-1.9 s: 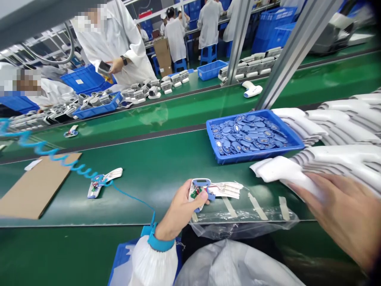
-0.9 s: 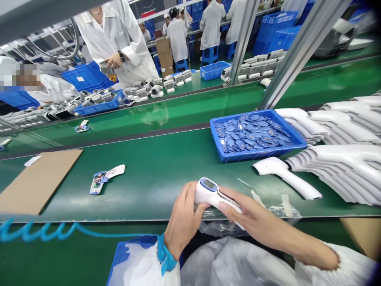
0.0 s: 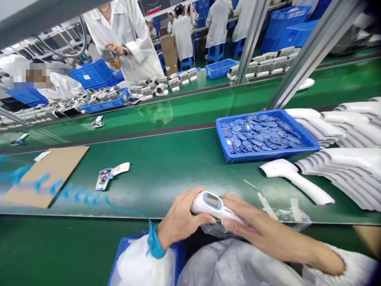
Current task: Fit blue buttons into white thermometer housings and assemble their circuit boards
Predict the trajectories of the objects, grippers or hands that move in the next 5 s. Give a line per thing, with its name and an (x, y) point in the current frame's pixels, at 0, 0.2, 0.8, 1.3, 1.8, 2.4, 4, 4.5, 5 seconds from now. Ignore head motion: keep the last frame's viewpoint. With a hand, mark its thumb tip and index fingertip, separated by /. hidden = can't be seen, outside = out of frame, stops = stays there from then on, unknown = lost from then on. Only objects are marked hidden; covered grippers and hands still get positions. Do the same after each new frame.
white thermometer body with circuit board: (218, 207) (210, 192) (200, 197) (186, 172) (201, 163) (248, 170) (211, 163) (242, 90) (242, 90)
white housing cover: (214, 212) (204, 199) (197, 204) (188, 174) (201, 166) (246, 172) (211, 165) (242, 90) (242, 90)
small blue button: hidden hidden hidden hidden hidden (232, 166) (195, 176) hidden hidden
white thermometer body with circuit board: (98, 122) (98, 122) (98, 122) (98, 122) (98, 122) (98, 122) (98, 122) (140, 105) (158, 98)
left hand: (213, 212)/(207, 196) (215, 202)/(209, 195) (216, 202)/(210, 193) (182, 183)/(181, 170) (193, 170)/(190, 173) (226, 174)/(224, 173) (188, 158)/(183, 169) unknown
right hand: (224, 219)/(208, 201) (204, 178)/(211, 189) (194, 170)/(208, 188) (231, 139)/(225, 135) (232, 142)/(228, 143) (234, 168)/(227, 163) (219, 185)/(216, 176) unknown

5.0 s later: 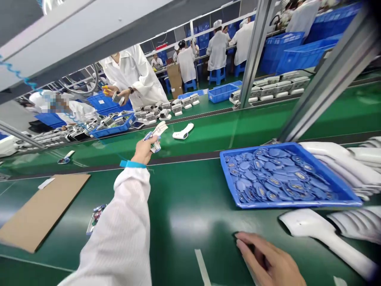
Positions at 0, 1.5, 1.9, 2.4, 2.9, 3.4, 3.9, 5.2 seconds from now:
white thermometer body with circuit board: (155, 137) (233, 277) outside (237, 285) outside outside outside (220, 243)
white housing cover: (326, 234) (326, 234) (326, 234) (322, 230) (239, 271) (223, 262) (235, 273) (218, 236)
left hand: (159, 135)/(159, 135) (229, 255)/(230, 249) (239, 265)/(236, 258) (228, 249)/(226, 243) (238, 275)/(232, 248) (246, 284)/(235, 261) outside/(238, 262) (214, 244)/(217, 239)

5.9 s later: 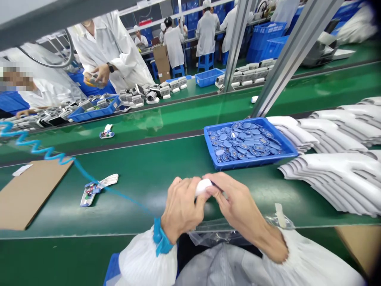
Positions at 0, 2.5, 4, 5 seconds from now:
white thermometer body with circuit board: (204, 188) (219, 121) stops
white housing cover: (203, 189) (219, 121) stops
white thermometer body with circuit board: (107, 132) (141, 110) (214, 208) (218, 202)
left hand: (207, 192)/(206, 189) (142, 115)/(145, 119) (219, 206)/(212, 198) (212, 191)/(215, 192)

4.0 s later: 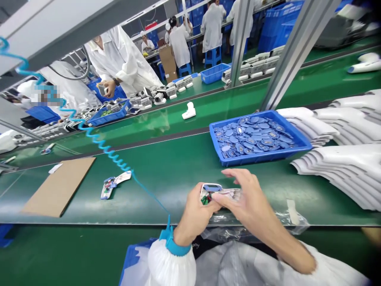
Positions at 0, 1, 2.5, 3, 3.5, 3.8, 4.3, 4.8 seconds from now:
white thermometer body with circuit board: (215, 194) (220, 189) (211, 195) (201, 202) (207, 226) (215, 278) (209, 220) (192, 188)
white housing cover: hidden (269, 187) (217, 202) (214, 207) (223, 212) (228, 224) (223, 207) (210, 194)
left hand: (227, 198)/(220, 191) (219, 183)/(223, 185) (232, 207)/(223, 196) (226, 204)/(221, 195) (234, 211)/(229, 202) (242, 228)/(226, 220) (234, 209)/(229, 200) unknown
right hand: (218, 192)/(226, 174) (285, 198)/(286, 183) (211, 177)/(219, 192) (206, 174)/(219, 195) (215, 180)/(226, 203) (223, 198)/(228, 215) (216, 174)/(223, 195) (207, 163)/(217, 179)

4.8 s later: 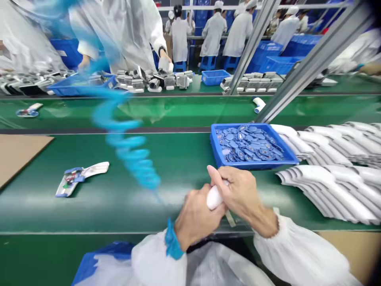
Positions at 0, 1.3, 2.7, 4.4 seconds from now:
white thermometer body with circuit board: (216, 195) (243, 175) (230, 185) (237, 97)
white housing cover: (214, 199) (241, 175) (230, 187) (237, 97)
white thermometer body with circuit board: (79, 176) (79, 176) (79, 176) (117, 168)
right hand: (215, 163)/(221, 183) (237, 171)/(226, 168) (215, 189)/(215, 199) (211, 193)/(205, 186)

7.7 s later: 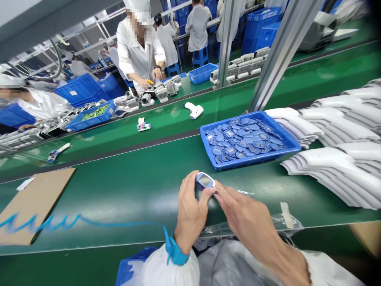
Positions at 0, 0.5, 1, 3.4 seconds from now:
white thermometer body with circuit board: (210, 184) (213, 188) (215, 180) (213, 195)
left hand: (208, 186)/(203, 176) (202, 181)/(201, 172) (171, 141)/(170, 136) (213, 185)/(219, 187)
right hand: (225, 197)/(212, 184) (219, 189)/(212, 185) (222, 179)/(218, 181) (265, 205)/(259, 190)

